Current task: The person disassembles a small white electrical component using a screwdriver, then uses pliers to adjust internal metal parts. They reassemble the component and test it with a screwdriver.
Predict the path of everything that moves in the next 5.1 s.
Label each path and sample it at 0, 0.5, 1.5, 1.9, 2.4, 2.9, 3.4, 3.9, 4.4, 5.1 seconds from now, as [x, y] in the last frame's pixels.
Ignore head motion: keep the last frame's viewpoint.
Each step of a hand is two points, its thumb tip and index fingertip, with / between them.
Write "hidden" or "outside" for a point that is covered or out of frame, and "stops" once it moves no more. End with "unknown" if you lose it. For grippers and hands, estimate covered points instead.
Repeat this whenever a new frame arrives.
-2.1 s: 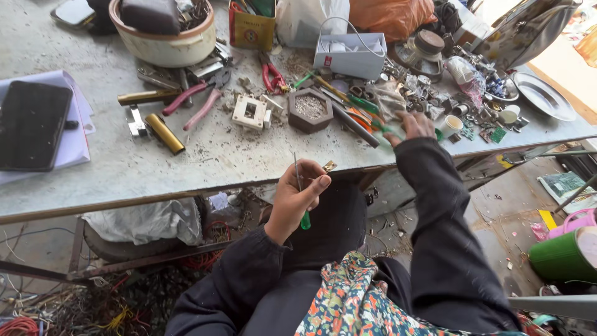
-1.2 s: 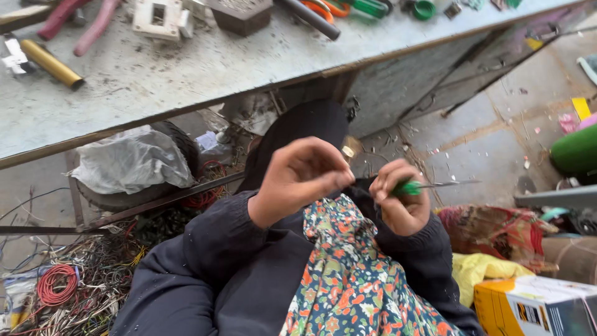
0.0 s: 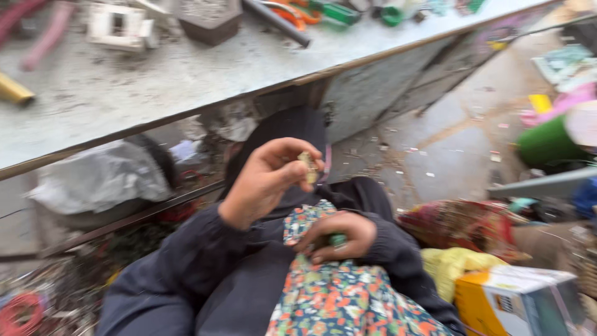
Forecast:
small green screwdriver: [336, 240] [344, 197] [342, 193] [332, 186] [380, 212] [378, 194] [381, 203] [348, 186] [346, 180] [372, 192]
small brass contact piece: [309, 167] [302, 162] [317, 163] [320, 170] [336, 185] [351, 192] [348, 190] [331, 168] [335, 172] [334, 173]
left hand: [303, 165]/[315, 154] [297, 162]/[317, 149] [317, 182]/[326, 153] [321, 187]/[326, 161] [338, 197]/[343, 187] [344, 202]/[353, 180] [341, 197]/[354, 181] [318, 176]/[323, 158] [323, 183]/[329, 168] [317, 175]/[330, 159]
right hand: [318, 259]/[307, 250] [347, 214]/[343, 183] [358, 208]/[346, 183] [347, 215]/[340, 188] [380, 219]/[397, 183] [359, 200]/[360, 192] [356, 202]/[359, 189] [349, 207]/[349, 176] [351, 201]/[350, 177] [364, 204]/[369, 173]

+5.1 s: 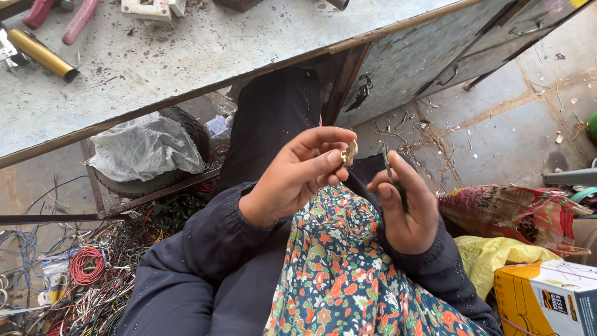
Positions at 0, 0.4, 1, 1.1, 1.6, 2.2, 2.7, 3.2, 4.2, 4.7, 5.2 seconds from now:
small green screwdriver: [391, 177] [397, 183] [366, 138] [347, 125] [276, 2] [279, 12] stops
small brass contact piece: [349, 153] [367, 180] [241, 42] [239, 24] outside outside outside outside outside outside [381, 165]
claw hammer: [338, 3] [338, 3] [338, 3] [338, 3] [338, 3] outside outside outside outside [332, 9] [332, 9]
left hand: [332, 155]/[348, 138] [357, 177]/[369, 171] [253, 56]/[254, 39] [230, 1]/outside outside outside outside outside outside outside [361, 158]/[369, 147]
right hand: [385, 188]/[393, 155] [375, 185]/[381, 173] [361, 147]/[368, 112] [352, 140]/[343, 107] [299, 24]/[291, 5] outside [341, 9]/outside [331, 41]/outside [368, 21]/outside [393, 136]/[395, 115] [396, 178]/[399, 167]

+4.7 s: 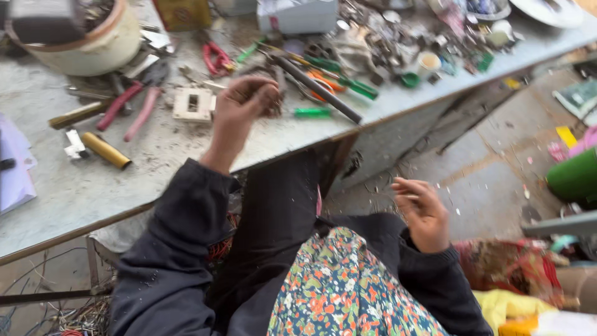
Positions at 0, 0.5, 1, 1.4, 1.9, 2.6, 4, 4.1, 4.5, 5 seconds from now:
small brass contact piece: [277, 91] [398, 228] [392, 243] [391, 248] [396, 249] [390, 258] [386, 246] [387, 248] [379, 237] [376, 231]
left hand: [271, 91]/[274, 85] [381, 223]/[387, 212] [381, 249]/[384, 232] [384, 254]/[387, 242] [388, 260]/[390, 247] [377, 269]/[386, 251] [377, 255]/[382, 239] [378, 261]/[384, 246] [369, 245]/[374, 230] [365, 235]/[374, 225]
right hand: [399, 197]/[399, 180] [411, 238]/[412, 228] [409, 247]/[409, 239] [404, 245]/[405, 237] [405, 245]/[407, 238] [401, 249]/[397, 244] [396, 251]/[399, 248] [390, 249]/[395, 249] [390, 242]/[385, 238] [383, 243]/[385, 228]

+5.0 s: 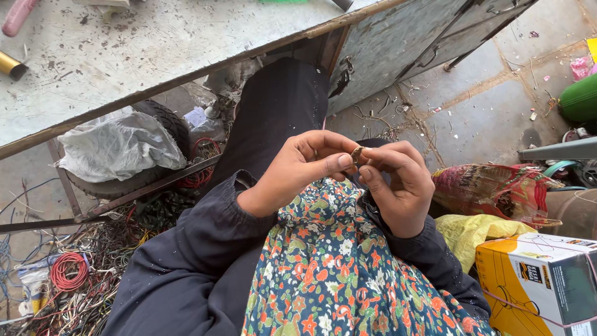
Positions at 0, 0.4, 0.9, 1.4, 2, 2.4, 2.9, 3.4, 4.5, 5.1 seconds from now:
small brass contact piece: [356, 154] [351, 154] [354, 160] [352, 153] [353, 144] [358, 143] [367, 140] [352, 146] hidden outside
claw hammer: [342, 3] [342, 3] [342, 3] [342, 3] [342, 3] [342, 3] [342, 3] [342, 3] [342, 3] outside
left hand: [343, 159]/[355, 149] [350, 169]/[349, 144] [356, 175]/[355, 152] [345, 166]/[353, 148] [330, 154]/[337, 140] [332, 147]/[337, 136] [342, 146]/[349, 133] [339, 150]/[342, 140] outside outside
right hand: [364, 168]/[367, 151] [357, 173]/[359, 150] [367, 162]/[370, 150] [361, 156]/[365, 149] [366, 157]/[373, 150] [380, 159]/[387, 156] [390, 160]/[394, 145] [361, 156]/[366, 147] [352, 118]/[353, 102] outside

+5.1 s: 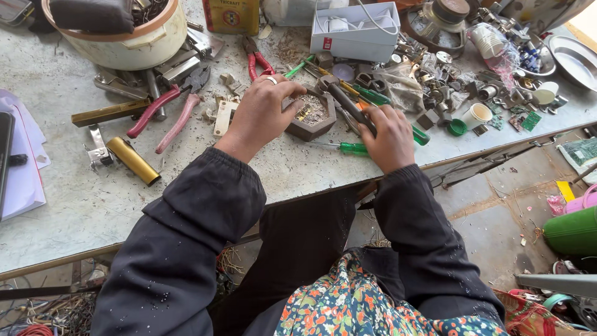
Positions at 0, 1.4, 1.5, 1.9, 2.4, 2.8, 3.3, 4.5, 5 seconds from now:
small brass contact piece: [300, 105] [310, 105] [310, 104] [311, 106] [309, 107] [303, 89] hidden outside [500, 327]
claw hammer: [353, 108] [364, 109] [365, 101] [346, 104] [362, 114] [364, 123] [392, 137] stops
left hand: [304, 103]/[302, 92] [298, 107]/[300, 104] [299, 108]/[300, 104] [305, 109]/[300, 104] [306, 109]/[300, 102] [300, 96]/[305, 85] [344, 162]/[358, 154] [474, 323]/[487, 313] [465, 316]/[475, 310]
right hand: [361, 126]/[367, 111] [374, 139]/[374, 110] [368, 128]/[364, 98] [356, 133]/[349, 115] [366, 122]/[358, 101] [380, 153]/[382, 132] [449, 279]/[462, 258] outside outside

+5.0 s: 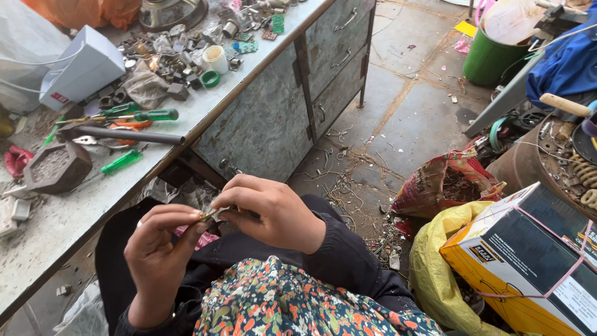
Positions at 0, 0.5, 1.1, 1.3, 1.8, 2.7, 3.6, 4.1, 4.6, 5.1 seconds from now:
large pink-handled pliers: outside outside outside outside outside outside outside [197, 204] [214, 197] [206, 202]
left hand: [204, 226]/[193, 218] [208, 221]/[199, 220] [203, 223]/[193, 215] [205, 229]/[196, 219] [193, 234]/[185, 224] outside outside [145, 234]/[142, 236] [200, 231]/[208, 225] [137, 239]/[132, 220]
right hand: [225, 221]/[217, 206] [228, 223]/[213, 206] [216, 231]/[205, 210] [215, 229]/[204, 215] [207, 230]/[202, 223] [214, 256]/[199, 241] [225, 246]/[214, 232] [192, 279]/[176, 212] [188, 257]/[184, 199] [205, 251]/[188, 205]

